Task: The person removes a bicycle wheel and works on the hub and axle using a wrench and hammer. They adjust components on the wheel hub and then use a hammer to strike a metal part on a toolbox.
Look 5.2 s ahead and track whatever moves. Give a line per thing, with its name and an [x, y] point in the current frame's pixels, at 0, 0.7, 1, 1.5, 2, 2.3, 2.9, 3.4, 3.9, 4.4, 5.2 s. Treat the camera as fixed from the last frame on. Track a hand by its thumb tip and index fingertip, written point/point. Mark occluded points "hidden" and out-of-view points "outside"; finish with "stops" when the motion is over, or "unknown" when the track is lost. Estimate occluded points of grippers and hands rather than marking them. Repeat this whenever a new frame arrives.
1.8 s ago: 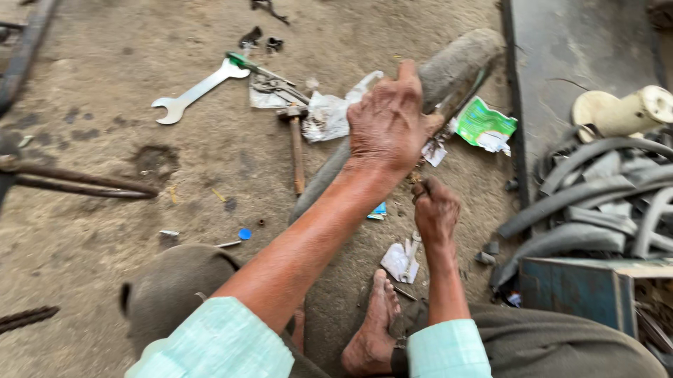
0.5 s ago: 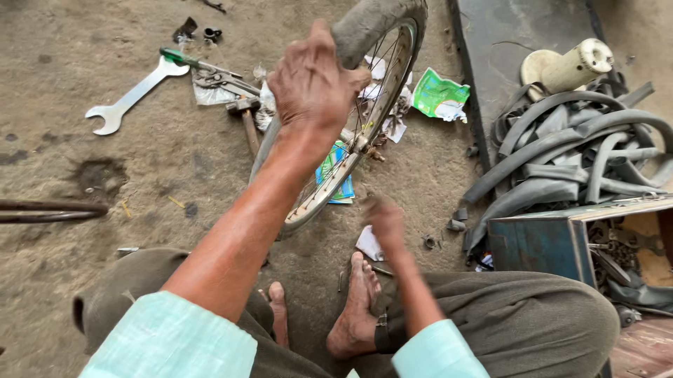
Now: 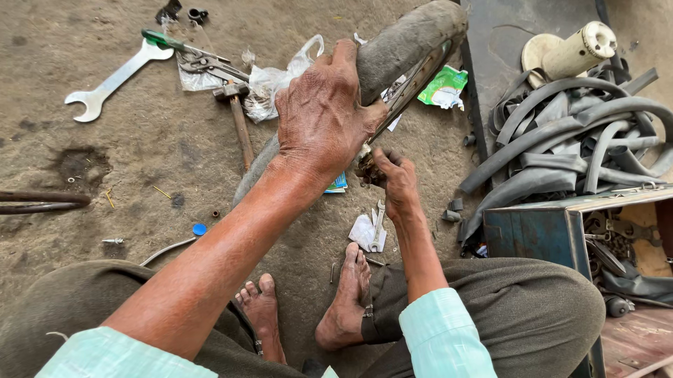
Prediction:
bicycle wheel: [355, 118] [347, 119] [352, 125] [346, 119] [348, 125] [352, 124] [376, 123] [353, 128] [354, 123] [367, 123] [356, 122]
left hand: [382, 106]/[347, 67] [377, 116]/[344, 69] [384, 124]/[352, 79] [358, 83]/[326, 54] [382, 114]/[349, 71] [387, 113]/[352, 73] [400, 135]/[382, 98] [397, 82]/[359, 68] [396, 100]/[357, 67] [399, 111]/[365, 79] [386, 112]/[357, 74]
right hand: [376, 155]/[372, 159] [373, 167]/[372, 170] [387, 176]/[386, 170] [416, 153]/[413, 148] [384, 161]/[385, 162] [384, 172]/[379, 173] [403, 158]/[412, 148] [376, 159]/[373, 150] [392, 162]/[390, 156] [391, 158]/[386, 156] [387, 157]/[378, 152]

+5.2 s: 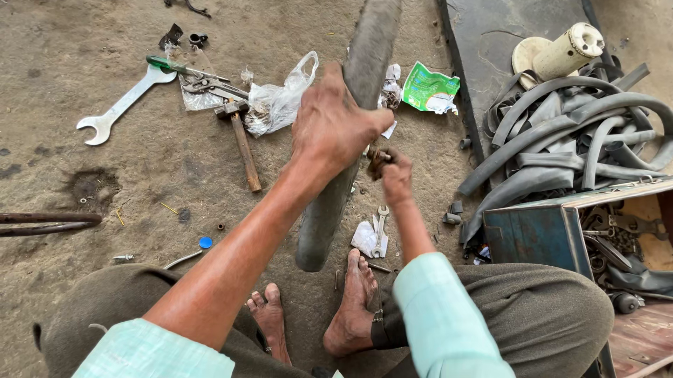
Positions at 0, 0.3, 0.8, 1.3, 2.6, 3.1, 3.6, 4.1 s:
bicycle wheel: [347, 132] [357, 140] [354, 139] [354, 141] [344, 132] [335, 130] [344, 141] [356, 158]
left hand: [374, 121]/[346, 87] [384, 141]/[358, 94] [387, 122]/[353, 91] [390, 116]/[355, 92] [373, 113]/[330, 81] [340, 132]/[325, 77] [311, 149]/[320, 100] [374, 173]/[357, 134]
right hand: [382, 164]/[374, 160] [387, 143]/[390, 148] [386, 159]/[381, 168] [396, 148]/[390, 151] [375, 156]/[376, 148] [383, 126]/[380, 130] [370, 193]/[366, 196] [376, 206]/[382, 208]

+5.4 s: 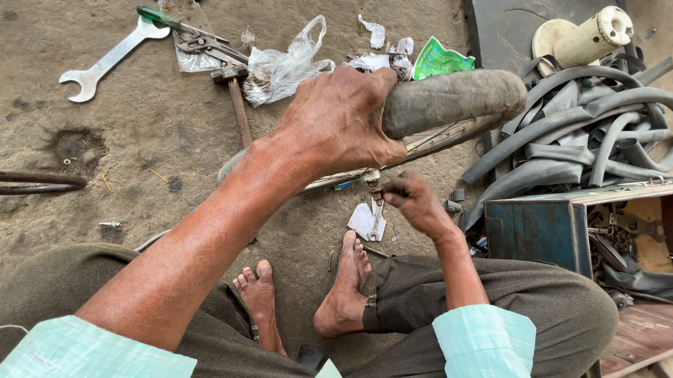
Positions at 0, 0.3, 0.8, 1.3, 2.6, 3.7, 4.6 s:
left hand: [393, 147]/[375, 103] [396, 151]/[378, 107] [385, 133]/[361, 85] [389, 142]/[367, 100] [389, 127]/[365, 88] [394, 111]/[368, 78] [396, 127]/[376, 90]
right hand: [385, 196]/[383, 191] [388, 179]/[383, 181] [395, 174]/[390, 174] [395, 162]/[386, 168] [389, 177]/[389, 175] [379, 185]/[377, 172] [386, 178]/[385, 175]

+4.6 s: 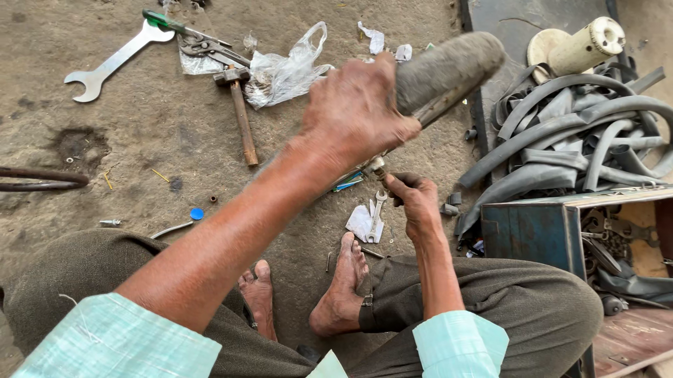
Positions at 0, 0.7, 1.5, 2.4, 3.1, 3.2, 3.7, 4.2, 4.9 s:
bicycle wheel: [368, 128] [380, 137] [377, 130] [379, 128] [392, 130] [396, 130] [401, 127] stops
left hand: [399, 125]/[380, 90] [412, 144]/[400, 109] [416, 135]/[394, 102] [410, 135]/[389, 95] [395, 130]/[375, 92] [400, 132]/[378, 92] [377, 134]/[367, 85] [364, 139]/[361, 84] [384, 139]/[376, 90]
right hand: [387, 178]/[386, 175] [395, 178]/[384, 183] [405, 175]/[404, 177] [422, 171]/[420, 168] [389, 169]/[386, 176] [393, 169]/[392, 172] [416, 160]/[411, 167] [412, 176]/[414, 166] [393, 171]/[402, 168]

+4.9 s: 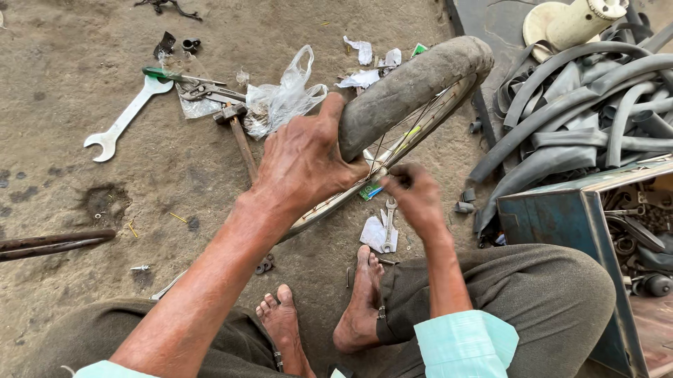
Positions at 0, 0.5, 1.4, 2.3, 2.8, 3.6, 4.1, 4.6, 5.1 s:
bicycle wheel: [370, 145] [374, 147] [366, 143] [367, 149] [373, 149] [368, 166] [364, 167] [360, 167] [336, 173]
left hand: [355, 160]/[339, 115] [389, 156]/[366, 113] [373, 146]/[352, 116] [384, 139]/[356, 100] [401, 159]/[366, 119] [320, 160]/[320, 164] [360, 89]/[347, 55] [404, 96]/[378, 33] [376, 123]/[350, 35]
right hand: [384, 183]/[393, 178] [407, 169]/[408, 171] [432, 153]/[425, 159] [418, 190]/[416, 181] [397, 170]/[397, 165] [391, 176]/[392, 174] [398, 177]/[393, 172] [402, 169]/[398, 179] [385, 173]/[383, 167]

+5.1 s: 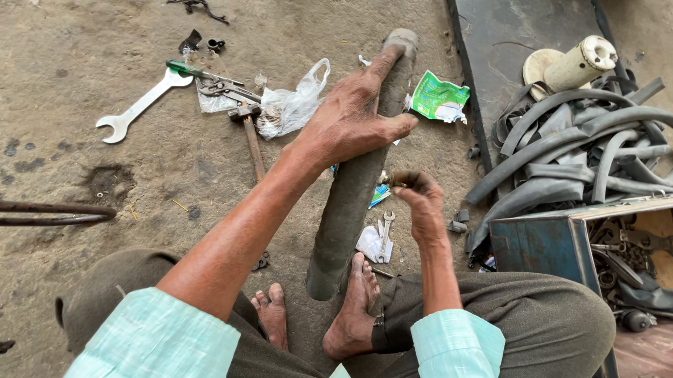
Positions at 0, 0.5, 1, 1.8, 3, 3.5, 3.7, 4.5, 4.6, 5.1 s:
bicycle wheel: [363, 168] [360, 161] [362, 154] [371, 181] [336, 173] [318, 177] [317, 175] [326, 182] [323, 181] [329, 180]
small steel wrench: [385, 235] [385, 235] [382, 225] [429, 214] [376, 191] [360, 206] [355, 214] [374, 196] [367, 195] [357, 201]
left hand: [406, 125]/[391, 45] [398, 113]/[370, 47] [407, 89]/[376, 35] [398, 61]/[379, 68] [353, 54]/[328, 51] [340, 71]/[312, 37] [344, 78]/[318, 36] [292, 168]/[299, 163] [295, 177]/[299, 169] [295, 173]/[296, 164]
right hand: [399, 179]/[398, 174] [392, 218]/[404, 219] [388, 238]/[391, 238] [424, 207]/[418, 201] [363, 189]/[363, 178] [356, 199]/[357, 192] [354, 203]/[352, 196] [367, 204]/[367, 195] [364, 203]/[359, 199] [362, 204]/[352, 208]

